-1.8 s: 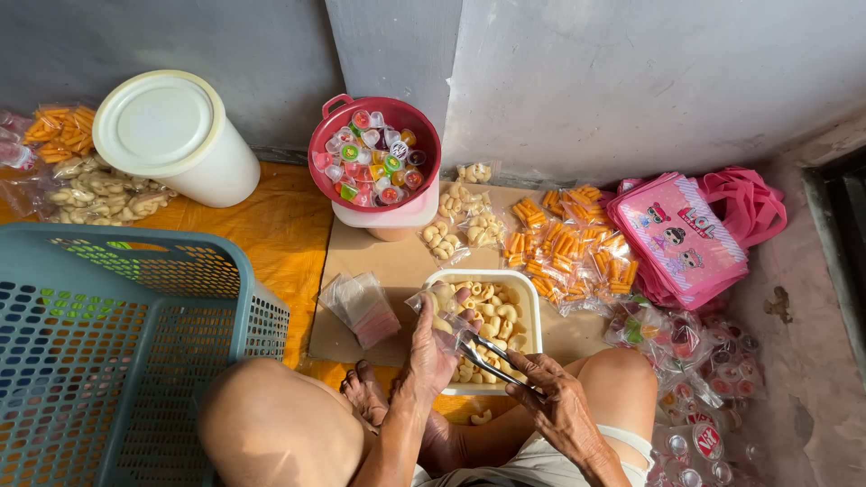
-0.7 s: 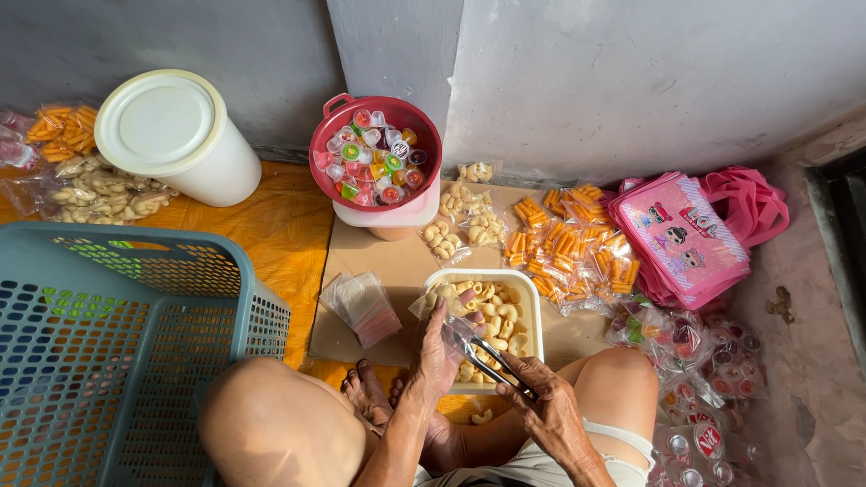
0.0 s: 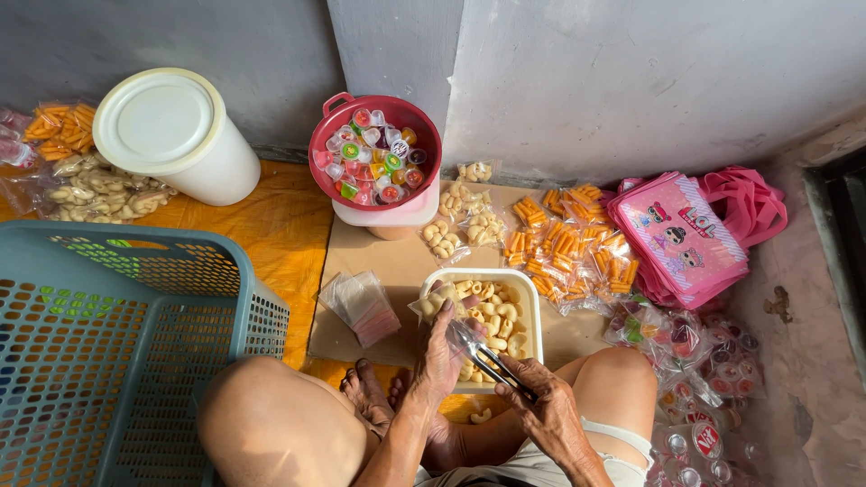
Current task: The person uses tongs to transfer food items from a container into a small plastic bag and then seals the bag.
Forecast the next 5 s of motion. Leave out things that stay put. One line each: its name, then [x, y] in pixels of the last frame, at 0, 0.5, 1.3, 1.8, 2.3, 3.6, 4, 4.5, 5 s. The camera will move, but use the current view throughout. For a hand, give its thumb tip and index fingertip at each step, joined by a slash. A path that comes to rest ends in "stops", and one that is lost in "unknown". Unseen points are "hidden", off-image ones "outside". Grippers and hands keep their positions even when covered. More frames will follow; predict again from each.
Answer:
metal tongs: [491, 363] [525, 343] [510, 329] [483, 353] [486, 351] [485, 344] [484, 354] [493, 347] [487, 300]
small clear plastic bag of pale snacks: [441, 311] [415, 306] [410, 305] [421, 313] [419, 308] [419, 303] [417, 304] [403, 303] [392, 308]
left hand: [450, 305]/[475, 301] [380, 299]/[412, 284] [382, 295]/[404, 281] [396, 304]/[414, 283] [414, 297]/[424, 279] [439, 299]/[421, 277] [427, 295]/[434, 281] [413, 298]/[412, 282] [401, 298]/[402, 287]
right hand: [498, 385]/[498, 353] [547, 370]/[547, 337] [543, 354]/[535, 328] [515, 384]/[507, 347] [502, 380]/[499, 343] [509, 380]/[508, 344] [509, 391]/[507, 356] [518, 377]/[516, 343] [511, 325]/[505, 309]

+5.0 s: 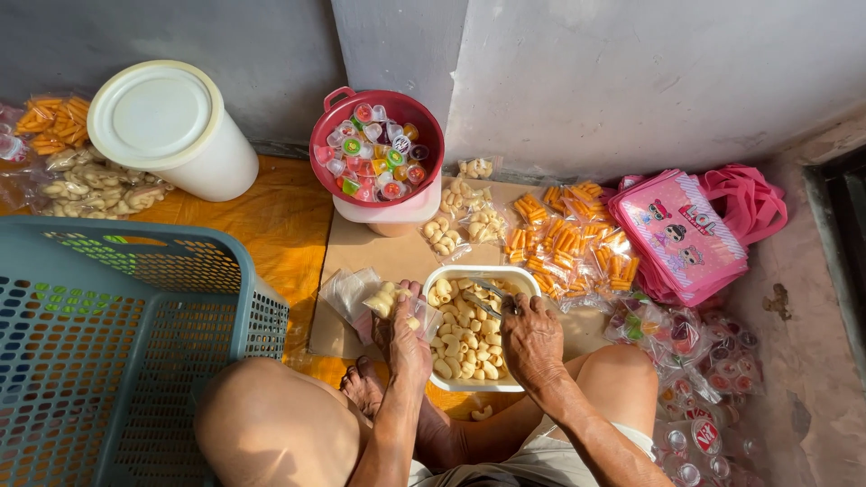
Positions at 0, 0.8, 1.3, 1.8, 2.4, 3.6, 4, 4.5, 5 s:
metal tongs: [490, 298] [520, 313] [512, 306] [516, 349] [506, 342] [501, 348] [510, 356] [502, 355] [500, 354]
small clear plastic bag of pale snacks: [395, 306] [402, 303] [406, 303] [409, 300] [429, 297] [431, 296] [434, 299] [437, 301] [444, 300]
left hand: [404, 295]/[405, 284] [412, 296]/[411, 284] [408, 293]/[412, 278] [415, 293]/[422, 284] [433, 293]/[439, 278] [434, 292]/[444, 275] [439, 296]/[448, 281] [440, 300]/[458, 289] [456, 304]/[466, 291]
right hand: [514, 322]/[507, 306] [557, 339]/[549, 321] [526, 335]/[538, 328] [542, 384]/[533, 355] [522, 377]/[518, 344] [512, 382]/[515, 355] [521, 390]/[523, 357] [515, 390]/[520, 357] [510, 388]/[517, 365]

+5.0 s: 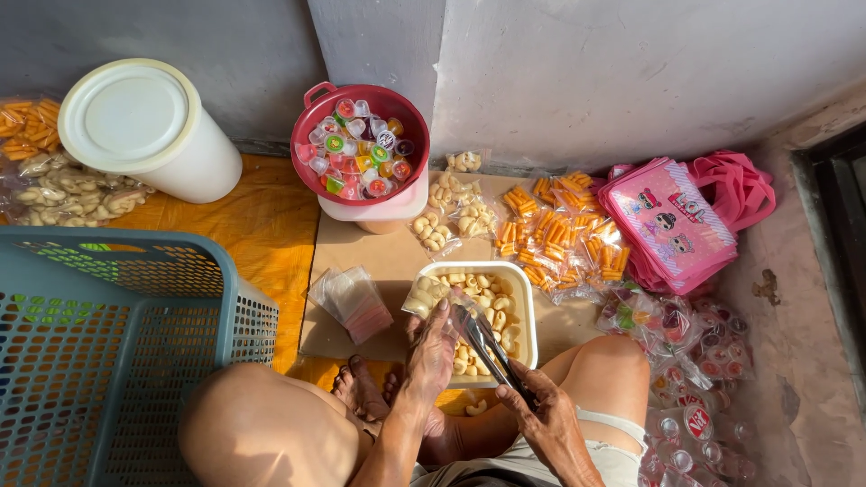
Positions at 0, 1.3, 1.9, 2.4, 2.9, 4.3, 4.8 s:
metal tongs: [491, 352] [498, 354] [485, 345] [480, 341] [486, 347] [496, 332] [511, 344]
small clear plastic bag of pale snacks: [433, 299] [437, 299] [432, 296] [430, 297] [417, 300] [399, 292] [408, 292]
left hand: [445, 303]/[456, 289] [456, 310]/[439, 300] [411, 292]/[432, 279] [416, 293]/[431, 280] [431, 301]/[423, 293] [401, 294]/[400, 287] [410, 297]/[410, 288]
right hand: [502, 387]/[509, 362] [521, 390]/[522, 356] [506, 383]/[508, 347] [502, 376]/[504, 340] [512, 384]/[512, 344] [533, 347]/[531, 343] [538, 382]/[527, 361]

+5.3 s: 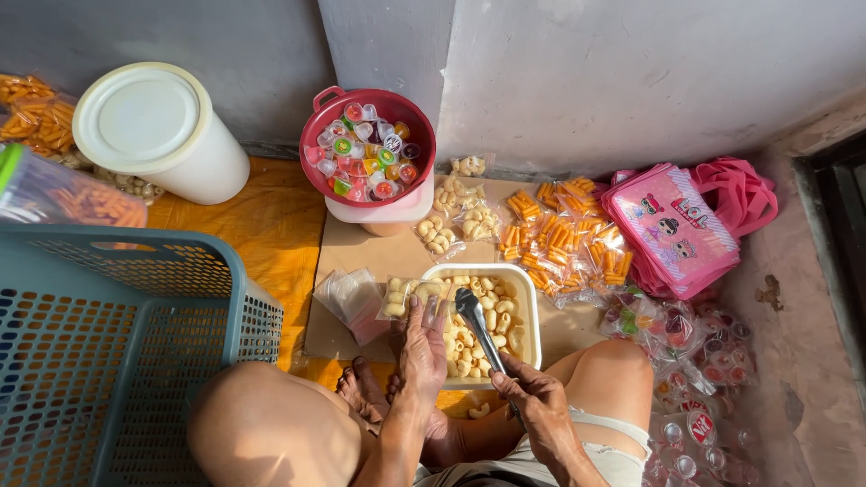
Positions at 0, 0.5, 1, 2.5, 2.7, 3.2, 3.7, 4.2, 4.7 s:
metal tongs: [483, 335] [479, 343] [488, 348] [514, 348] [484, 343] [486, 345] [487, 324] [503, 317] [503, 317]
small clear plastic bag of pale snacks: [413, 298] [416, 295] [418, 298] [403, 298] [411, 301] [409, 302] [407, 299] [447, 310] [502, 378]
left hand: [416, 300]/[414, 292] [418, 296]/[423, 285] [425, 299]/[424, 287] [417, 298]/[394, 286] [429, 301]/[411, 293] [423, 299]/[421, 289] [416, 298]/[405, 289] [406, 319]/[439, 294] [494, 358]/[512, 338]
right hand: [495, 375]/[495, 353] [492, 380]/[494, 355] [503, 379]/[500, 352] [537, 373]/[528, 339] [521, 373]/[510, 339] [510, 374]/[506, 338] [508, 359]/[519, 319] [478, 334]/[473, 348] [528, 356]/[530, 365]

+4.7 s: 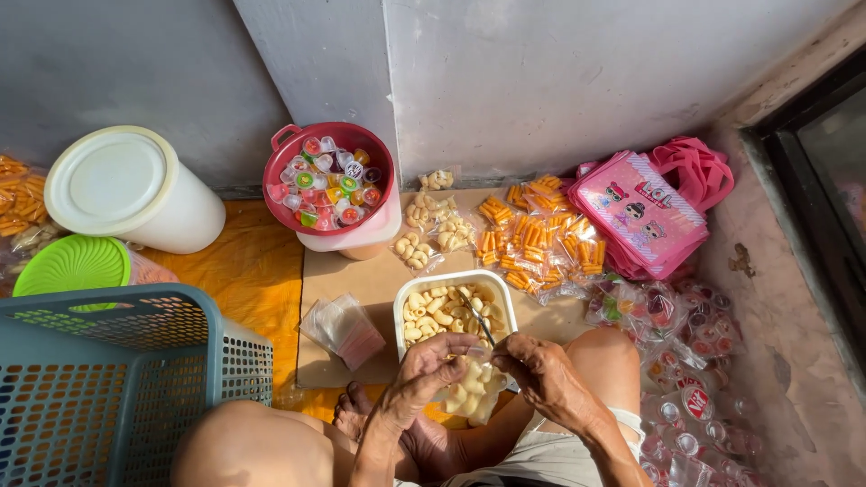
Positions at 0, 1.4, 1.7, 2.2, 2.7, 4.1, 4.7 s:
small clear plastic bag of pale snacks: [472, 383] [479, 376] [481, 382] [477, 389] [477, 389] [477, 389] [482, 399]
left hand: [457, 365]/[479, 343] [475, 347]/[482, 344] [478, 351]/[481, 345] [476, 358]/[467, 341] [470, 357]/[455, 337] [469, 356]/[453, 356] [489, 370]/[472, 351]
right hand: [495, 358]/[499, 366] [497, 345]/[492, 351] [494, 345]/[492, 356] [486, 353]/[486, 367] [489, 353]/[488, 368] [508, 367]/[515, 380] [499, 372]/[499, 380]

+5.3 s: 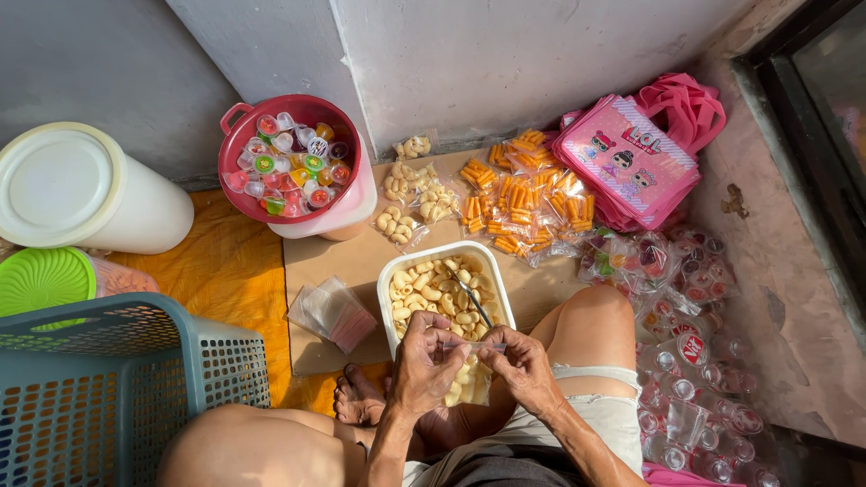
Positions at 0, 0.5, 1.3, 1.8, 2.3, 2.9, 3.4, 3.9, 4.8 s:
small clear plastic bag of pale snacks: [468, 376] [473, 378] [470, 378] [475, 375] [470, 378] [473, 384] [453, 375] [427, 213] [320, 143]
left hand: [465, 347]/[450, 329] [465, 349]/[450, 329] [469, 350]/[449, 332] [468, 351]/[449, 339] [462, 347]/[439, 346] [461, 344]/[438, 345] [444, 334]/[425, 338] [364, 311]/[354, 320] [188, 356]/[169, 370]
right hand: [480, 348]/[483, 359] [485, 346]/[488, 358] [480, 350]/[483, 360] [480, 351]/[483, 363] [495, 350]/[501, 366] [511, 357]/[514, 372] [479, 341]/[469, 350] [491, 242]/[468, 256] [339, 336]/[334, 324]

